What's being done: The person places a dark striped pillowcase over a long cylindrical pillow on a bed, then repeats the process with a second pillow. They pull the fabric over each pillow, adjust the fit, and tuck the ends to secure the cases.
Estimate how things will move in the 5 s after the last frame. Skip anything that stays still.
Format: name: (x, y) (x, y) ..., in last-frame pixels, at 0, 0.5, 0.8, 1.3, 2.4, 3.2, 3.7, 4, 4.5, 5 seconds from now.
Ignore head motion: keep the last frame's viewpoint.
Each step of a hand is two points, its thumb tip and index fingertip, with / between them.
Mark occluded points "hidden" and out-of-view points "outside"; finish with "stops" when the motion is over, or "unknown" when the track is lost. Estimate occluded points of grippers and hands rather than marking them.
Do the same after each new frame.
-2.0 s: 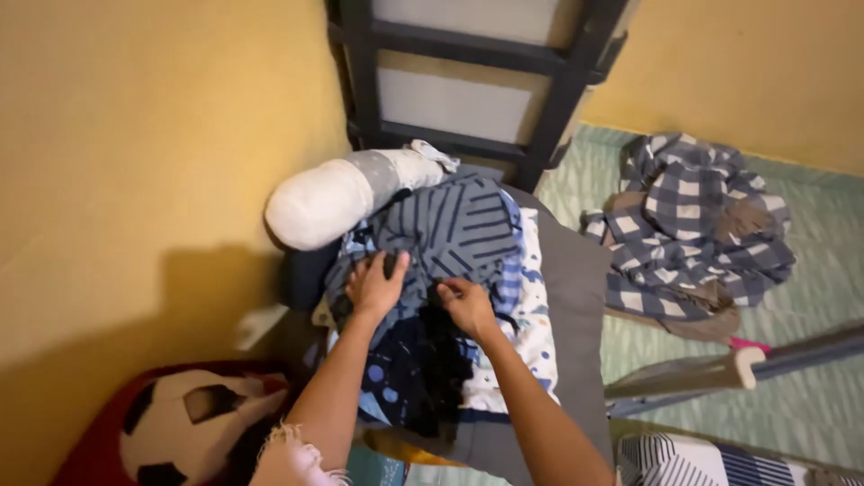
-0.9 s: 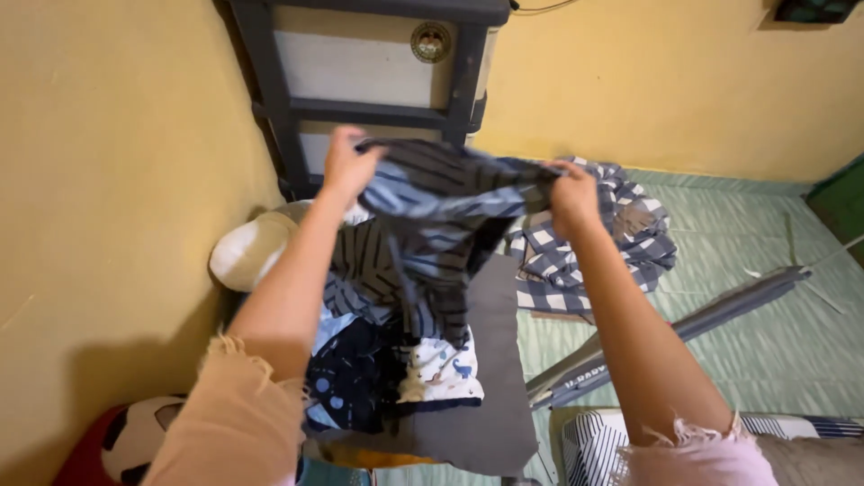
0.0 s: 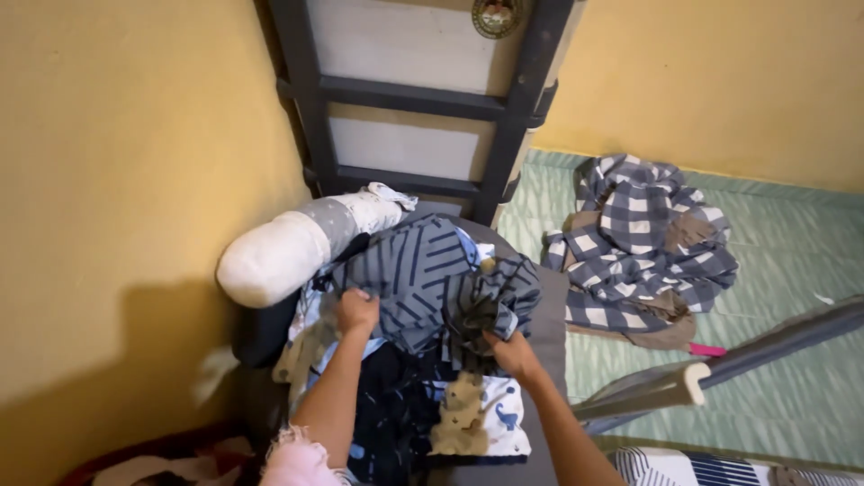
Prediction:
dark striped pillowcase: (405, 277) (357, 144) (466, 311) outside outside outside hidden hidden outside outside
dark striped pillowcase: (489, 308) (421, 357) (435, 425) hidden hidden hidden hidden hidden hidden hidden
left hand: (380, 294)/(363, 292) (337, 19)/(343, 24) (629, 120)/(616, 126) outside outside outside unknown
right hand: (486, 331)/(487, 326) (432, 387)/(430, 360) (510, 220)/(531, 190) outside unknown

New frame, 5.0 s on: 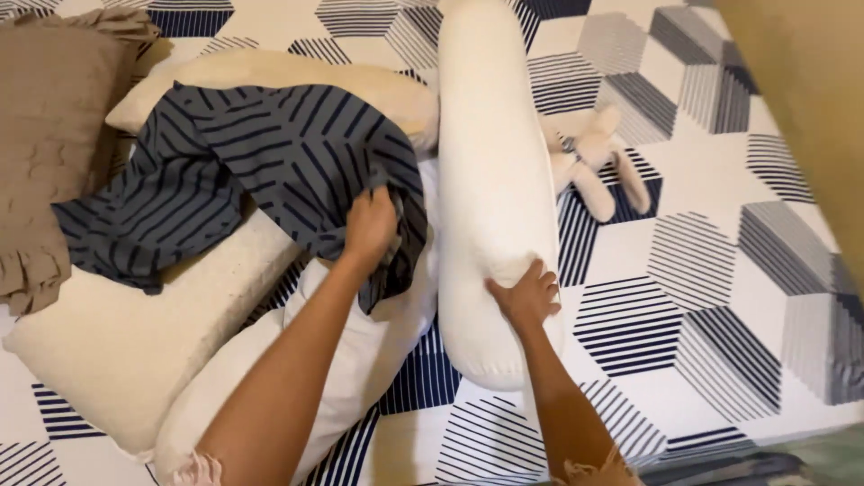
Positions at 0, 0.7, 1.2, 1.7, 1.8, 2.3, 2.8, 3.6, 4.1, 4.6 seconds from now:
dark striped pillowcase: (257, 162) (242, 162) (254, 161) (237, 159) (249, 139) (261, 101) (281, 101) (270, 113) (297, 117) (315, 132)
long white cylindrical pillow: (495, 196) (594, 295) (605, 311) (552, 286) (534, 272) (482, 186) (571, 117) (484, 236) (532, 272) (517, 285)
left hand: (378, 176)/(386, 193) (387, 160)/(383, 174) (388, 158)/(378, 166) (375, 56)/(377, 56) outside (422, 70)/(419, 47) (466, 83)/(455, 92) (419, 170)/(419, 157) (457, 227)/(458, 214) (414, 218)/(414, 205)
right hand: (488, 285)/(537, 262) (685, 377)/(684, 371) (569, 329)/(594, 294) (556, 259)/(575, 256) (539, 223)/(554, 213) (458, 172)/(474, 151) (567, 81)/(575, 82) (477, 152)/(476, 152) (528, 161)/(516, 153) (484, 226)/(514, 180)

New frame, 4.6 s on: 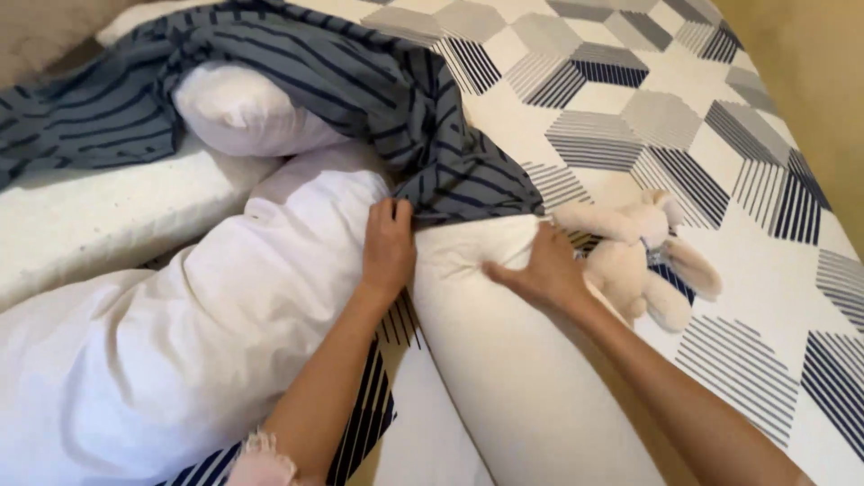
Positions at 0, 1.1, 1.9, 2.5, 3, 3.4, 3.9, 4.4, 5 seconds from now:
dark striped pillowcase: (311, 74) (313, 89) (320, 97) (311, 86) (312, 75) (310, 76) (334, 59) (376, 74) (332, 93)
long white cylindrical pillow: (520, 351) (546, 343) (541, 394) (606, 339) (538, 313) (521, 319) (555, 329) (631, 325) (572, 344)
left hand: (404, 228)/(408, 210) (467, 263)/(459, 247) (520, 281)/(513, 283) (494, 241)/(485, 230) (473, 171)/(466, 154) (469, 186)/(469, 187) (527, 217)/(516, 205) (596, 191)/(594, 180) (490, 194)/(491, 179)
right hand: (492, 268)/(544, 219) (575, 226)/(586, 242) (522, 280)/(529, 237) (619, 262)/(612, 280) (485, 274)/(489, 273) (451, 265)/(483, 206) (582, 217)/(565, 226) (631, 214)/(656, 209) (511, 297)/(541, 239)

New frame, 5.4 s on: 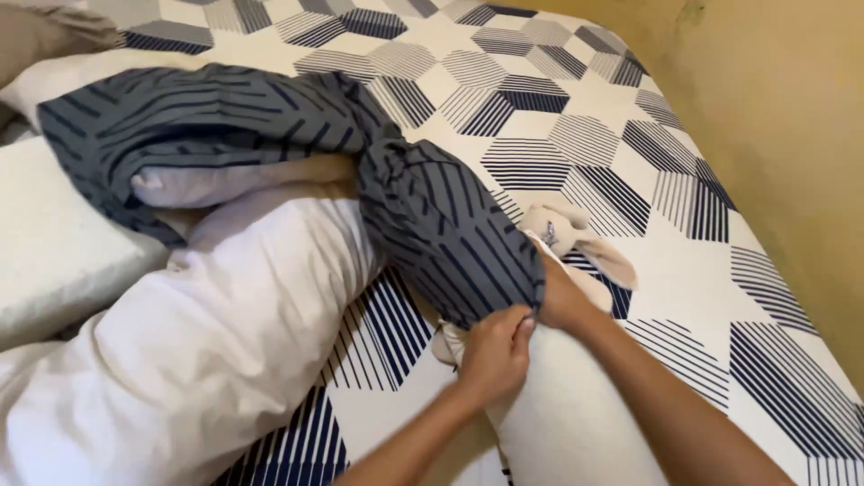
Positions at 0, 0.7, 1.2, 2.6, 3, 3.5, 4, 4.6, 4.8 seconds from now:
dark striped pillowcase: (297, 121) (306, 132) (313, 133) (267, 148) (276, 145) (306, 167) (304, 152) (389, 96) (332, 166)
long white cylindrical pillow: (547, 371) (537, 343) (539, 338) (516, 338) (515, 338) (543, 349) (573, 347) (529, 343) (498, 360)
left hand: (526, 318)/(528, 310) (451, 291)/(442, 270) (456, 253)/(465, 234) (438, 230)/(431, 221) (405, 210)/(408, 196) (436, 296)/(418, 277) (429, 301)/(429, 300) (505, 310)/(504, 301) (428, 326)/(422, 313)
right hand: (510, 288)/(511, 248) (552, 267)/(546, 230) (560, 245)/(586, 233) (506, 251)/(510, 248) (450, 330)/(465, 245) (498, 265)/(521, 251) (456, 325)/(468, 285) (534, 266)/(544, 256) (468, 306)/(491, 295)

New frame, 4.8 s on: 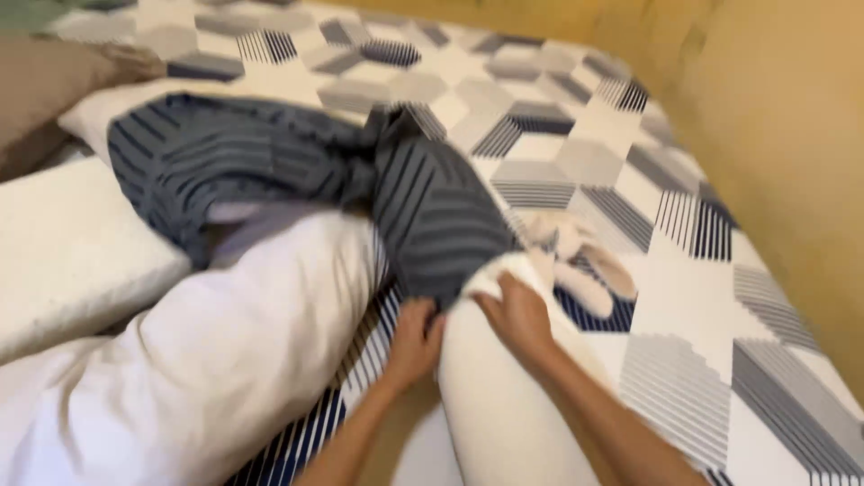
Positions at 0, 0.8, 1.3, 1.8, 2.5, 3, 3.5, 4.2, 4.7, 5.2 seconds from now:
dark striped pillowcase: (351, 169) (356, 157) (353, 173) (353, 160) (348, 158) (347, 164) (407, 143) (392, 180) (388, 186) (421, 181)
long white cylindrical pillow: (506, 358) (523, 356) (478, 383) (519, 352) (535, 343) (516, 353) (549, 335) (520, 351) (530, 366) (581, 358)
left hand: (439, 323)/(433, 311) (478, 267)/(464, 246) (432, 340)/(434, 335) (448, 289)/(448, 277) (455, 271)/(458, 273) (453, 288)/(438, 271) (537, 253)/(532, 254) (471, 266)/(469, 236) (473, 333)/(468, 313) (463, 291)/(461, 275)
right hand: (478, 305)/(500, 295) (556, 270)/(562, 260) (463, 313)/(458, 288) (525, 280)/(539, 262) (470, 332)/(483, 269) (539, 247)/(526, 253) (601, 228)/(596, 240) (513, 349)/(530, 275) (523, 303)/(539, 286) (510, 359)/(536, 297)

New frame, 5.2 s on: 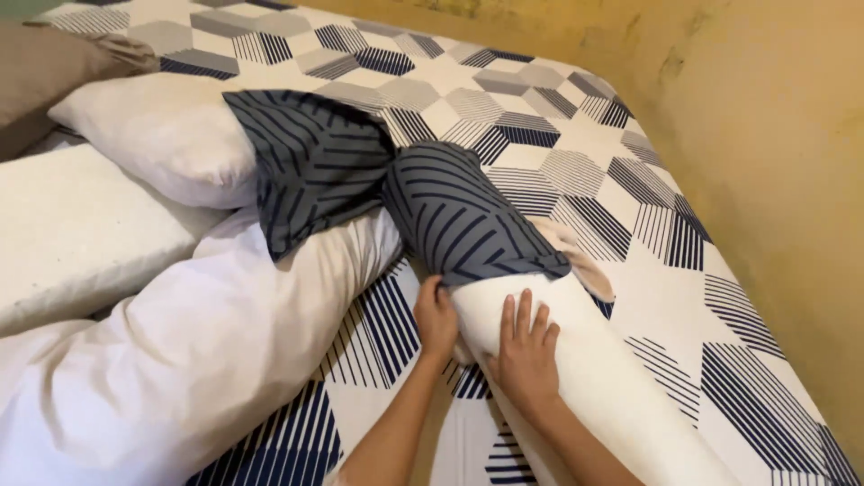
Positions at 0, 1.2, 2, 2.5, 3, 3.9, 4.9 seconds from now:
dark striped pillowcase: (398, 182) (378, 175) (383, 173) (382, 187) (399, 180) (386, 206) (530, 231)
long white cylindrical pillow: (553, 351) (484, 351) (500, 347) (523, 355) (520, 348) (476, 368) outside
left hand: (441, 289)/(439, 274) (477, 276)/(473, 248) (416, 290)/(419, 262) (442, 328)/(446, 328) (434, 325)/(432, 313) (411, 269)/(390, 265) (620, 181)/(497, 96)
right hand: (486, 354)/(510, 293) (493, 320)/(509, 306) (562, 308)/(572, 299) (440, 322)/(459, 273) (572, 283)/(570, 279) (497, 290)/(531, 284) (657, 402)/(636, 384)

